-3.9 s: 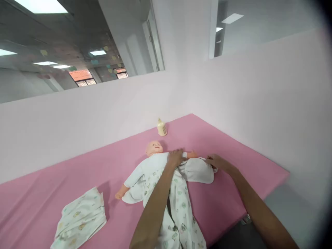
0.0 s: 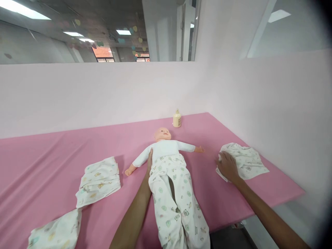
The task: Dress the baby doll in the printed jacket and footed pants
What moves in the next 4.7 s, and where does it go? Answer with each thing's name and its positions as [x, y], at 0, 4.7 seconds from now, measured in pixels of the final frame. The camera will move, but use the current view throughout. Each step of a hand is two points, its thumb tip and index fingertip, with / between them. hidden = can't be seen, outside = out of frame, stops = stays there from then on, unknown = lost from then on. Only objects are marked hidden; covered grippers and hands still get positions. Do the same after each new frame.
green-print white jacket: [243, 162] [250, 166]

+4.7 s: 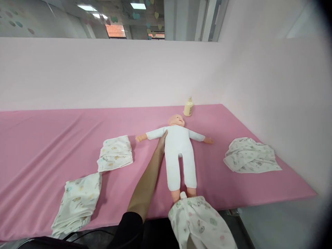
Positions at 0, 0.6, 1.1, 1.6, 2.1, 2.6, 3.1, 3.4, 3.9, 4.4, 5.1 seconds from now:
green-print footed pants: hidden [236, 123] [185, 173] [189, 183] [185, 183] [193, 178] [210, 148] [202, 141] [199, 143] [225, 153] [250, 136]

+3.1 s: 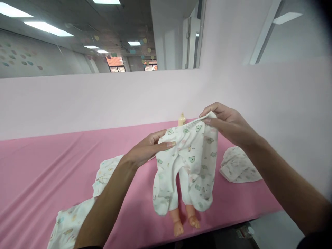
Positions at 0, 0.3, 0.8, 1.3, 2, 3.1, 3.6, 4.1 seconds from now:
green-print footed pants: [186, 160] [183, 155] [180, 157] [187, 164] [208, 149] [223, 182] [223, 125] [224, 139]
left hand: [174, 144]/[177, 137] [166, 135]/[161, 136] [164, 131]/[149, 136] [197, 116]/[192, 129] [204, 167]/[204, 161] [222, 169]/[218, 167] [170, 163]/[172, 171] [128, 180]/[128, 181]
right hand: [205, 120]/[202, 119] [204, 120]/[206, 122] [202, 128]/[220, 129] [191, 135]/[194, 126] [214, 102]/[217, 93] [219, 185]/[215, 185] [229, 129]/[228, 127] [231, 145]/[233, 145]

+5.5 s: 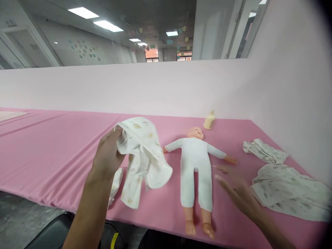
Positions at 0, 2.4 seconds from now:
yellow-print white jacket: [143, 156] [171, 210]
right hand: [218, 178]/[216, 168] [189, 201]/[194, 196]

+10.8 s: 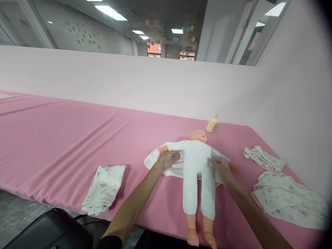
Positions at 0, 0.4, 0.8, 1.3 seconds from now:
left hand: [178, 151]/[178, 151] [155, 150]/[154, 147] [153, 147]/[153, 150] [173, 148]/[173, 152]

